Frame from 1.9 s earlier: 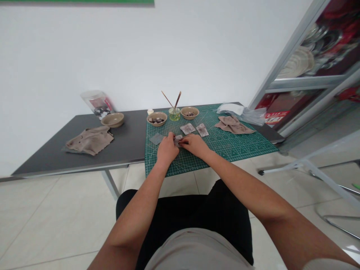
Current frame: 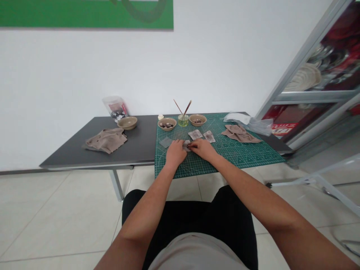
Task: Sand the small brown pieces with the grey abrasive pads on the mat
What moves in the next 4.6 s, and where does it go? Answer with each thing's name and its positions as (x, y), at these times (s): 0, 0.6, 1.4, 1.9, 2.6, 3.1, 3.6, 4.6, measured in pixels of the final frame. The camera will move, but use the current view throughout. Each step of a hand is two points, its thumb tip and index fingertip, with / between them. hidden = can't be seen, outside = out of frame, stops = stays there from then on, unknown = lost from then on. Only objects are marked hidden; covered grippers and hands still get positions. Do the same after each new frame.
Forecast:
grey abrasive pad: (186, 145) (186, 146) (189, 134) (185, 139) (184, 132) (181, 135) stops
small brown piece: (189, 146) (188, 146) (174, 141) (174, 142) (175, 143) (177, 151) (181, 146) (182, 141)
left hand: (181, 147)/(185, 143) (184, 147)/(188, 141) (178, 140)/(179, 137) (177, 140)/(178, 138) (178, 142)/(178, 140) (180, 152)/(182, 147) (180, 152)/(182, 146) (173, 146)/(171, 141)
right hand: (189, 148)/(185, 148) (189, 149)/(185, 142) (188, 138)/(189, 131) (184, 142)/(185, 141) (186, 134)/(185, 129) (189, 140)/(182, 139) (181, 147)/(181, 146) (182, 143)/(181, 140)

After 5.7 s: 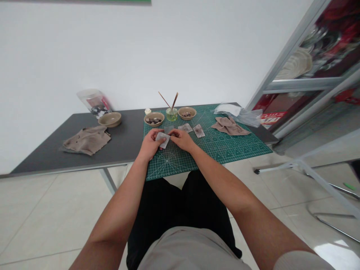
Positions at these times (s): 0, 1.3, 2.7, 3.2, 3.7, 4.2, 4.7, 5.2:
small brown piece: (170, 135) (172, 137) (170, 138) (172, 134) (172, 135) (168, 140) (167, 145) (166, 143)
left hand: (167, 139)/(164, 132) (164, 145)/(166, 142) (164, 147)/(163, 142) (162, 147)/(163, 143) (160, 147)/(164, 144) (161, 145)/(161, 142) (159, 144)/(162, 144) (158, 145)/(161, 144)
right hand: (171, 138)/(168, 137) (171, 139)/(166, 135) (167, 141)/(168, 140) (170, 137)/(170, 133) (171, 136)/(170, 134) (168, 144)/(166, 140) (167, 148)/(165, 147) (168, 147)/(167, 147)

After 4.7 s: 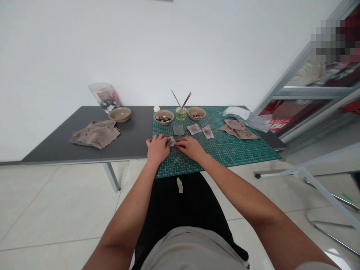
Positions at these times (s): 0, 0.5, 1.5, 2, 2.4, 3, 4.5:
small brown piece: (176, 143) (175, 142) (174, 143) (171, 143) (171, 142) (166, 145) (174, 139)
left hand: (169, 142)/(170, 142) (167, 143)/(170, 142) (165, 145)/(170, 142) (167, 147)/(168, 147) (167, 147)/(167, 149) (163, 146)/(168, 138) (167, 146)/(168, 148)
right hand: (176, 146)/(173, 146) (177, 145)/(175, 145) (173, 146)/(173, 146) (172, 146)/(171, 146) (172, 145)/(171, 145) (167, 147)/(164, 148) (174, 140)/(174, 141)

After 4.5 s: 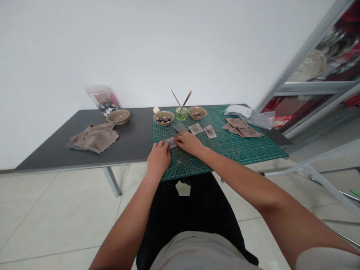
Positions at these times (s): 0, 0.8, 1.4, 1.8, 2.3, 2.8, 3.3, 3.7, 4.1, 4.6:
grey abrasive pad: (171, 143) (170, 143) (169, 143) (170, 142) (171, 142) (170, 142) (168, 142) (168, 143) (168, 143) (182, 136)
small brown piece: (175, 140) (172, 138) (171, 143) (172, 143) (176, 142) (175, 140) (166, 140) (160, 138) (156, 134) (166, 137)
left hand: (169, 148)/(169, 150) (168, 148)/(169, 148) (166, 148)/(168, 146) (166, 147)/(168, 146) (167, 148)/(168, 146) (166, 148)/(168, 147) (169, 146)/(167, 140) (163, 138)/(162, 134) (160, 134)/(159, 130) (168, 137)/(168, 135)
right hand: (175, 141)/(175, 142) (171, 140)/(171, 141) (171, 145)/(170, 146) (172, 144)/(171, 145) (175, 144)/(173, 144) (174, 143)/(173, 143) (169, 140)/(168, 140) (166, 144)/(164, 133) (166, 146)/(167, 138) (181, 131)/(182, 131)

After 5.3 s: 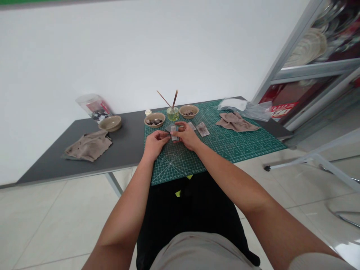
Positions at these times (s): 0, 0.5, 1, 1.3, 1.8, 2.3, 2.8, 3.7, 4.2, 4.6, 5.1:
left hand: (170, 137)/(168, 136) (169, 137)/(168, 137) (168, 137)/(165, 138) (168, 140)/(167, 139) stops
right hand: (170, 132)/(174, 126) (168, 134)/(170, 133) (169, 132)/(167, 138) (168, 138)/(167, 134) (168, 138)/(171, 136) (169, 137)/(172, 137) (169, 139)/(173, 136) (170, 139)/(171, 139) stops

